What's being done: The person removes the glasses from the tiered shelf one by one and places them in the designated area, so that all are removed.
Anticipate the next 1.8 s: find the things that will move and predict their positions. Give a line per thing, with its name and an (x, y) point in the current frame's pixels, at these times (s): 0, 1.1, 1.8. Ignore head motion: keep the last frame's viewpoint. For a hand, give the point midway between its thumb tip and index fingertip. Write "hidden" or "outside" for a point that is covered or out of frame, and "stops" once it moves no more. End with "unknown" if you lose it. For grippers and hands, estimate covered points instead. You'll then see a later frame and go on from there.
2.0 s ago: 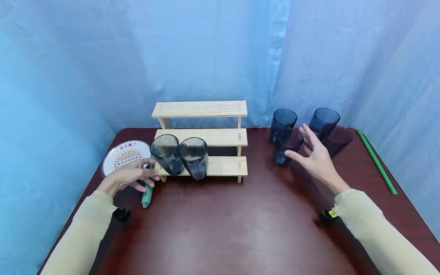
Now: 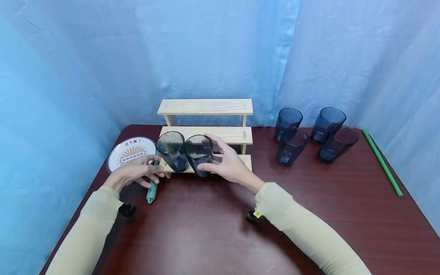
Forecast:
dark translucent drinking glass: (199, 155) (199, 156) (230, 153)
right hand: (205, 149) (205, 150) (238, 144)

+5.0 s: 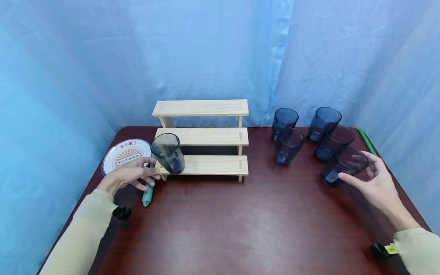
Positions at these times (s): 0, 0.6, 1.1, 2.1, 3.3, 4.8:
right hand: (355, 162) (354, 163) (355, 162) (350, 150) (201, 148) (173, 148)

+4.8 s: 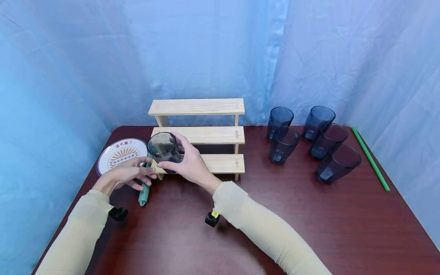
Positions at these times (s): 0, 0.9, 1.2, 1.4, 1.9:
dark translucent drinking glass: (164, 151) (175, 149) (183, 147) (187, 147) (205, 147)
right hand: (170, 147) (180, 144) (188, 142) (192, 142) (211, 142)

